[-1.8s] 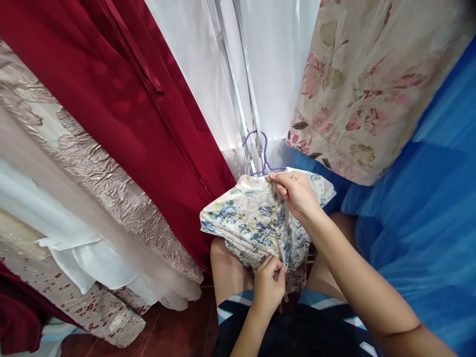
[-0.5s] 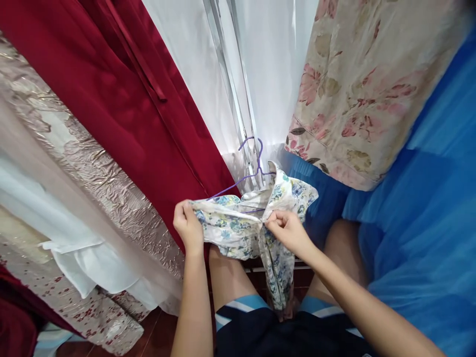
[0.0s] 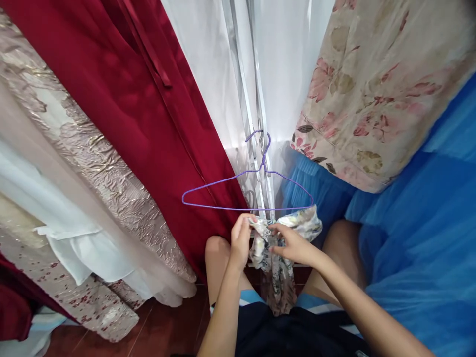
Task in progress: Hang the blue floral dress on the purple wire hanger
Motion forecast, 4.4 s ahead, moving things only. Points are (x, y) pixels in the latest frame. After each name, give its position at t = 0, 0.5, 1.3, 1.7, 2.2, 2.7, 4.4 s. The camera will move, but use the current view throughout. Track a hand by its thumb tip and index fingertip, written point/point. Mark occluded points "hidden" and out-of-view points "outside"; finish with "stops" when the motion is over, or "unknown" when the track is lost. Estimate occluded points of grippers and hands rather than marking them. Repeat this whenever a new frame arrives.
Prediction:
blue floral dress: (279, 243) (288, 274) (290, 265) (257, 245) (243, 236) (258, 238) (263, 231)
left hand: (250, 219)/(256, 224) (278, 250)/(278, 237) (247, 294)/(242, 289) (202, 223)/(206, 227) (190, 207)/(191, 214) (220, 196)/(226, 190) (216, 186)/(223, 181)
right hand: (272, 248)/(268, 231) (279, 246)/(280, 252) (306, 206)/(303, 216) (276, 205)/(284, 217) (266, 214)/(273, 218) (288, 206)/(286, 211) (320, 204)/(307, 208)

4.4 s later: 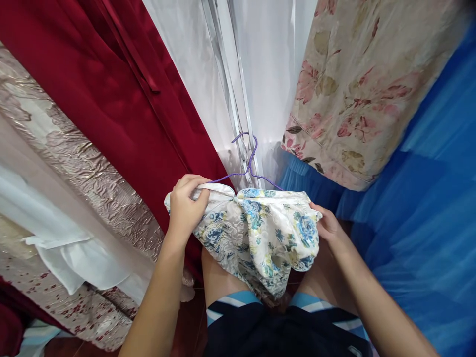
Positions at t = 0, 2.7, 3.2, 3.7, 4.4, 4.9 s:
blue floral dress: (254, 233) (250, 248) (261, 241) (253, 232) (251, 224) (250, 224)
purple wire hanger: (249, 176) (238, 167) (233, 172) stops
right hand: (309, 204)/(298, 208) (285, 279)/(279, 281) (307, 253)/(310, 254) (256, 246)/(260, 246) (261, 240)/(264, 249) (259, 243)/(265, 256)

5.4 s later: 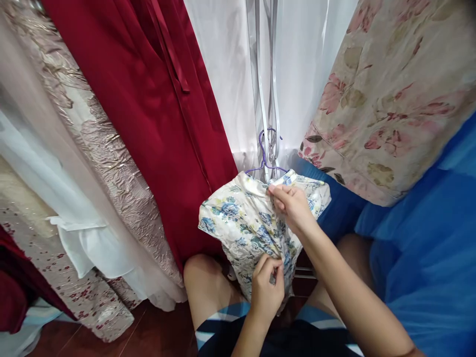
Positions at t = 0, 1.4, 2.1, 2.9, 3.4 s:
blue floral dress: (262, 226) (281, 232) (307, 281) (282, 251) (272, 222)
left hand: (278, 267)/(284, 269) (207, 207)/(208, 211) (295, 269)/(297, 266) (249, 257)/(250, 245) (210, 184)/(215, 181)
right hand: (270, 186)/(271, 199) (274, 246)/(278, 252) (301, 252)/(302, 257) (302, 188)/(294, 179) (301, 188)/(288, 180)

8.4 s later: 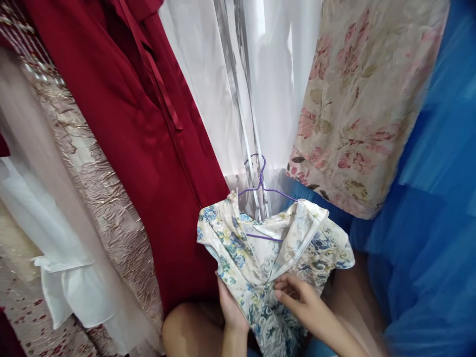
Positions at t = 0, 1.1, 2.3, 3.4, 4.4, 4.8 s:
blue floral dress: (271, 266) (280, 259) (272, 254) (293, 249) (316, 293) (315, 306)
left hand: (242, 266)/(244, 261) (278, 315)/(287, 312) (268, 202)/(269, 205) (249, 252)/(252, 254) (301, 267)/(311, 272) (274, 290)/(270, 295)
right hand: (275, 287)/(273, 284) (277, 297)/(285, 318) (273, 209)/(279, 217) (292, 258)/(301, 269) (309, 269)/(310, 278) (327, 270)/(331, 277)

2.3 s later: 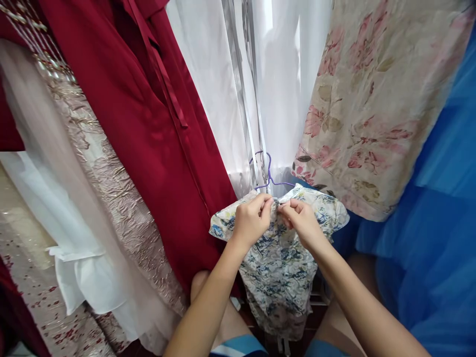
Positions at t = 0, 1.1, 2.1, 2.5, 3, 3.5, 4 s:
blue floral dress: (277, 253) (297, 248) (319, 293) (318, 306) (277, 262) (271, 261) (260, 264)
left hand: (273, 201)/(274, 203) (253, 250)/(255, 251) (305, 266)/(315, 272) (276, 288)/(272, 292) (223, 226)/(227, 227) (226, 211)/(229, 215) (225, 200)/(233, 203)
right hand: (278, 207)/(284, 216) (295, 257)/(304, 268) (313, 269)/(313, 278) (331, 270)/(335, 277) (307, 229)/(301, 210) (299, 228)/(292, 229) (294, 234)/(291, 240)

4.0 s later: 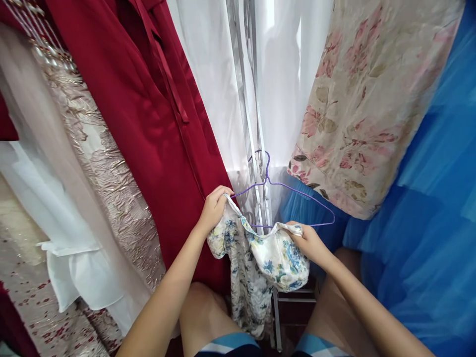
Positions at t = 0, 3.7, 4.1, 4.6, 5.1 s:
blue floral dress: (257, 258) (290, 239) (258, 305) (240, 297) (268, 262)
purple wire hanger: (271, 195) (296, 169) (233, 274) (224, 256) (230, 203)
left hand: (224, 196)/(231, 199) (192, 294)/(194, 290) (256, 269)/(230, 234) (213, 273)/(223, 252) (230, 197)/(232, 197)
right hand: (289, 230)/(286, 236) (367, 210)/(366, 209) outside/(276, 349) (297, 342)/(288, 319) (300, 259)/(303, 228)

